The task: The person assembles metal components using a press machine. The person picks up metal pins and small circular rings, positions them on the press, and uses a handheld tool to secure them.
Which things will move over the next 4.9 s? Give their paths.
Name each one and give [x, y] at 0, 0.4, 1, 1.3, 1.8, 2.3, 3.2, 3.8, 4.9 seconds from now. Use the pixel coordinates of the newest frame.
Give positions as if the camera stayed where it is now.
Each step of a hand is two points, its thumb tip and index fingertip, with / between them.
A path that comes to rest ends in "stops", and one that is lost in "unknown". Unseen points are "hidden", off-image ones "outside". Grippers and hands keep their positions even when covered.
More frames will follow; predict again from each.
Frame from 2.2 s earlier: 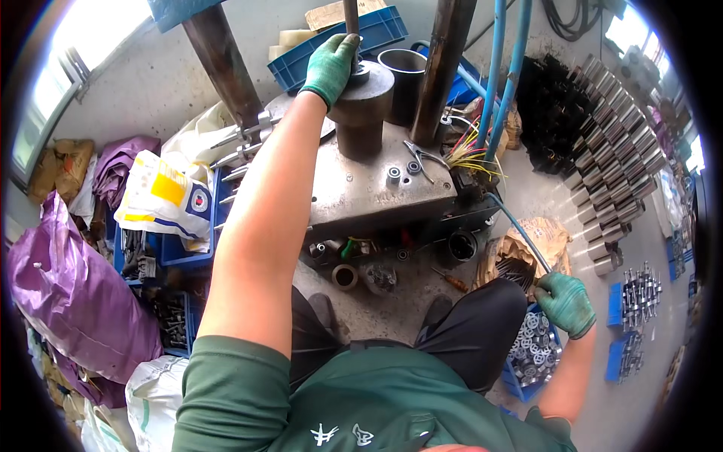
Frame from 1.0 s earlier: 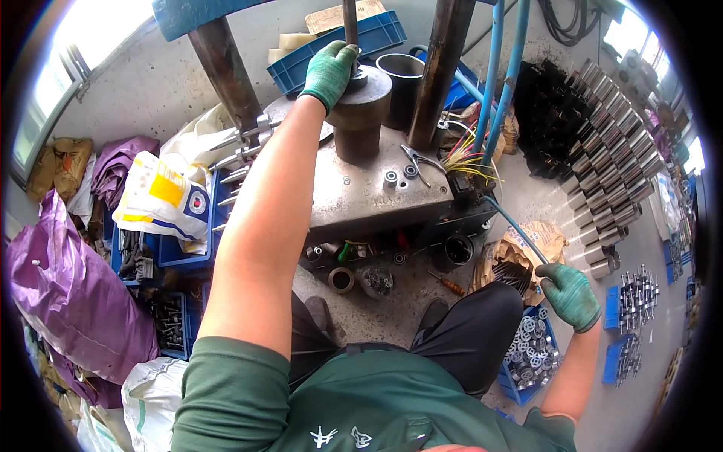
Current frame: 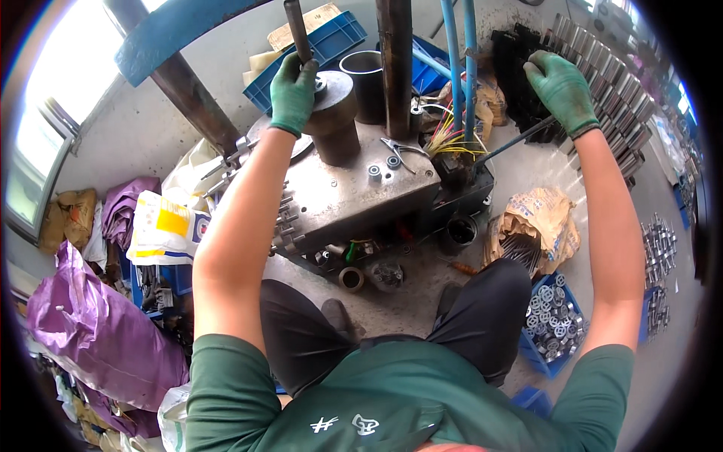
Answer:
blue press lever with ball knob: [522, 136] [522, 142] [530, 172] [522, 182] [533, 193] stops
steel pressing sleeve tube: [298, 31] [305, 136] [363, 184] stops
steel shaft with fitted wheel: [316, 81] [373, 203] [393, 235] [403, 237] [251, 186] [263, 224] hidden hidden hidden
steel shaft pin: hidden hidden hidden hidden hidden hidden hidden [246, 335] [370, 216]
left hand: [315, 62]/[312, 58] [351, 174]/[365, 172] [379, 202]/[391, 213] [406, 251]/[403, 252] [218, 197]/[224, 198] [193, 248]/[203, 238] [280, 369]/[275, 367] [253, 342]/[251, 335] [381, 233]/[389, 221]
right hand: [528, 63]/[533, 63] [533, 73]/[537, 73] [558, 139]/[560, 131] [551, 175]/[554, 160] [417, 248]/[411, 237] [414, 246]/[405, 234] [414, 220]/[407, 212] [397, 175]/[393, 165] [388, 166]/[384, 156]

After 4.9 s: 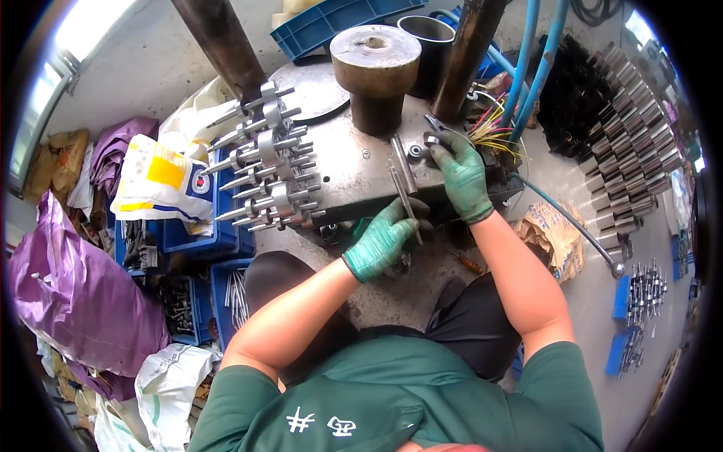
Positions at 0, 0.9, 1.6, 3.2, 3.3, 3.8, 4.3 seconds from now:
steel shaft pin: [404, 201] [432, 205] [426, 194] [561, 352] [570, 351] [589, 341] [584, 328]
small ring bearing: [432, 140] [438, 175] [429, 186] hidden hidden hidden hidden
left hand: [416, 224]/[423, 210] [434, 238]/[431, 224] [424, 228]/[424, 210] [379, 266]/[384, 255] [376, 266]/[382, 257] [370, 268]/[373, 260] [374, 274]/[377, 265]
right hand: [435, 148]/[431, 137] [444, 170]/[431, 167] [432, 181]/[415, 176] [558, 349]/[561, 349] [569, 350]/[573, 346] [571, 343]/[571, 340] [556, 335]/[561, 332]

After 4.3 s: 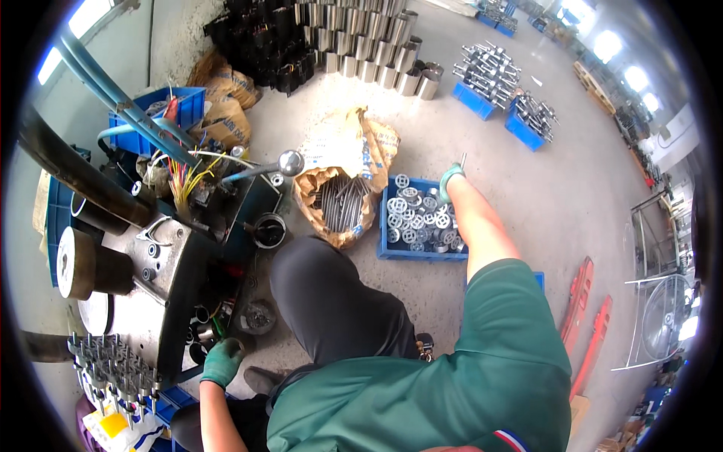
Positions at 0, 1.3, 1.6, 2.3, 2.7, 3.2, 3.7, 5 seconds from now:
steel shaft pin: [461, 165] [462, 252] [458, 257] [458, 238] [472, 235] [459, 301] [208, 318] [212, 289]
small ring bearing: hidden hidden hidden [460, 217] [458, 254] [454, 291] hidden [195, 281]
round spoked metal wheel: hidden hidden hidden [462, 201] [466, 225] [449, 274] [157, 295] [69, 238]
left hand: [242, 353]/[239, 345] [250, 348]/[243, 334] [250, 347]/[243, 334] [244, 343]/[239, 328] [243, 349]/[237, 333] [256, 345]/[249, 329] [225, 321]/[223, 299] [208, 285]/[214, 280]
right hand: [444, 200]/[448, 191] [470, 205]/[464, 218] [477, 220]/[464, 226] [464, 188]/[460, 205] [467, 226]/[468, 236] [453, 270]/[441, 269] [170, 322]/[145, 285] [68, 251]/[62, 223]

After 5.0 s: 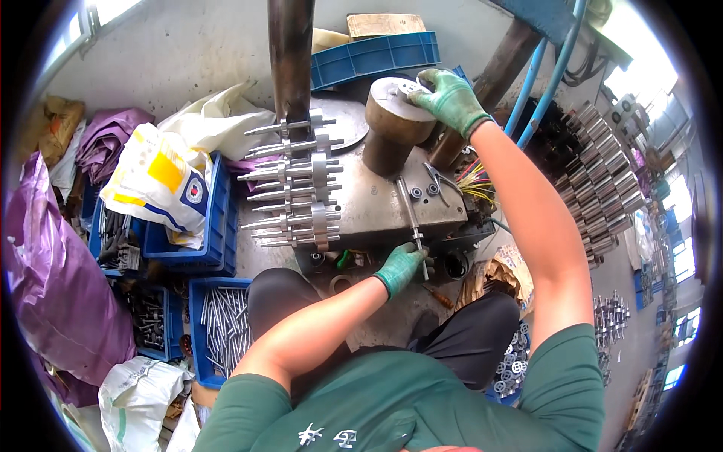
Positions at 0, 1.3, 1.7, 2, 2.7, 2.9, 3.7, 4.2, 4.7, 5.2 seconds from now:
blue press lever with ball knob: [505, 228] [505, 228] [518, 203] [513, 226] [501, 255] [503, 257] [507, 256] stops
steel pressing sleeve tube: [407, 203] [332, 12] [378, 5] [390, 10] [403, 14] [405, 15] [406, 25] [405, 28] stops
steel shaft pin: [421, 253] [379, 63] [390, 68] [389, 66] [397, 67] [398, 64] [398, 68] [397, 75] stops
small ring bearing: [418, 235] [374, 51] [393, 50] [395, 52] [403, 52] [404, 51] [404, 55] [403, 60] hidden hidden
round spoked metal wheel: [413, 90] [396, 91] stops
left hand: [426, 250]/[428, 252] [385, 59]/[376, 42] [399, 56]/[397, 42] [403, 65]/[399, 49] [406, 62]/[404, 65] [407, 61]/[404, 65] [411, 62]/[404, 60] [410, 60]/[404, 61] [406, 63]/[403, 66] [406, 64]/[403, 67]
right hand: [411, 95]/[422, 77] [578, 186]/[587, 174] [571, 164]/[579, 156] [566, 227]/[567, 211] [532, 306]/[533, 308] [532, 306]/[533, 307] [538, 307]/[535, 302] [535, 306]/[536, 304] [541, 307]/[536, 299] [541, 307]/[536, 299]

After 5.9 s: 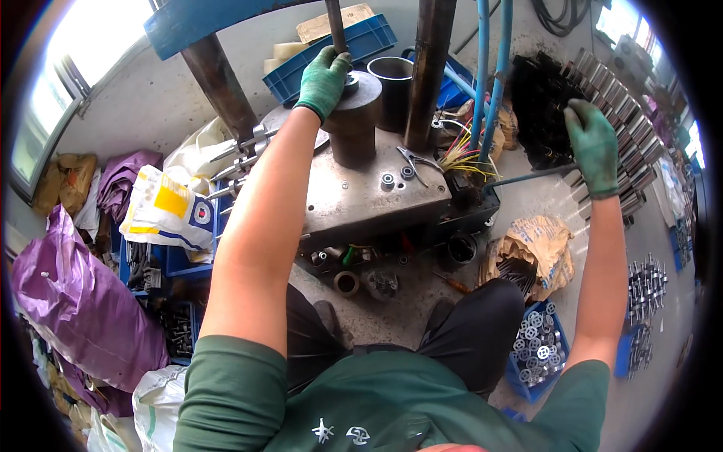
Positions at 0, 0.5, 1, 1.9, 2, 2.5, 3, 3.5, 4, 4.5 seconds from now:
blue press lever with ball knob: [537, 174] [534, 163] [535, 184] [541, 219] stops
steel pressing sleeve tube: [336, 25] [378, 73] [372, 191] stops
steel shaft pin: [346, 75] [373, 167] [395, 249] [290, 234] [258, 215] [263, 223] hidden hidden hidden hidden
small ring bearing: hidden hidden [390, 233] [276, 233] [248, 218] hidden hidden hidden hidden hidden
round spoked metal wheel: [348, 84] [376, 173] [397, 251] [322, 245] [287, 219] [281, 222] hidden hidden hidden hidden
snap ring pliers: [415, 162] [415, 162] [415, 162] [415, 162] [415, 162] [415, 162] [416, 159] [420, 153] [404, 189] [372, 218]
left hand: [346, 56]/[347, 53] [371, 89]/[366, 74] [384, 216]/[398, 228] [275, 227]/[287, 222] [230, 209]/[244, 205] [223, 240]/[231, 230] [376, 221]/[371, 198] [368, 222]/[366, 219] [353, 212]/[356, 211] [346, 212]/[349, 213]
right hand: [569, 108]/[573, 101] [553, 96]/[556, 96] [564, 139]/[567, 133] [443, 238]/[438, 218] [428, 234]/[422, 219] [424, 239]/[416, 230] [423, 177]/[428, 156] [426, 149]/[431, 160] [417, 217]/[399, 187] [408, 233]/[381, 209]

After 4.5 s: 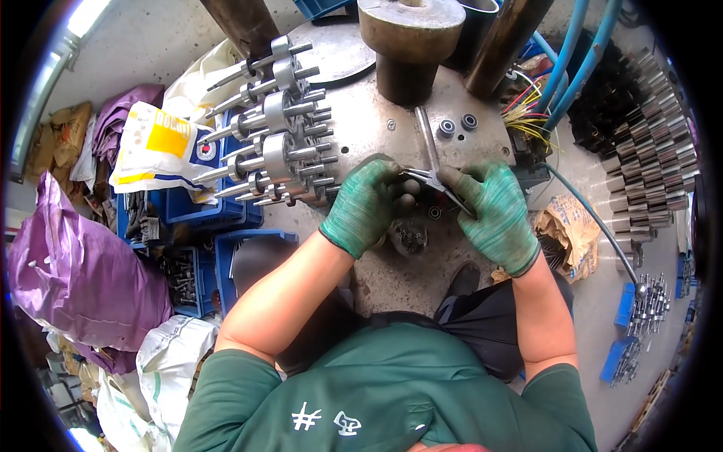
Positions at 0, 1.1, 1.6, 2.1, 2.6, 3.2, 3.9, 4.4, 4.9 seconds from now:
snap ring pliers: [436, 184] [369, 218] [369, 211] [365, 216] [361, 216] [499, 160] [520, 144] [443, 183] [440, 184]
tiny snap ring: [400, 172] [348, 192] [347, 189] [345, 190] hidden hidden hidden hidden hidden
left hand: [395, 165]/[397, 166] [462, 245]/[465, 226] [463, 238]/[466, 219] [461, 237]/[466, 218] [456, 229]/[460, 208] [414, 153]/[408, 128] [418, 178]/[418, 171] [394, 159]/[395, 157] [393, 161]/[396, 165]
right hand: [470, 206]/[446, 171] [383, 218]/[382, 189] [377, 220]/[376, 192] [375, 220]/[372, 193] [373, 224]/[361, 207] [490, 179]/[483, 153] [507, 169]/[499, 135] [474, 205]/[451, 168] [472, 203]/[446, 169]

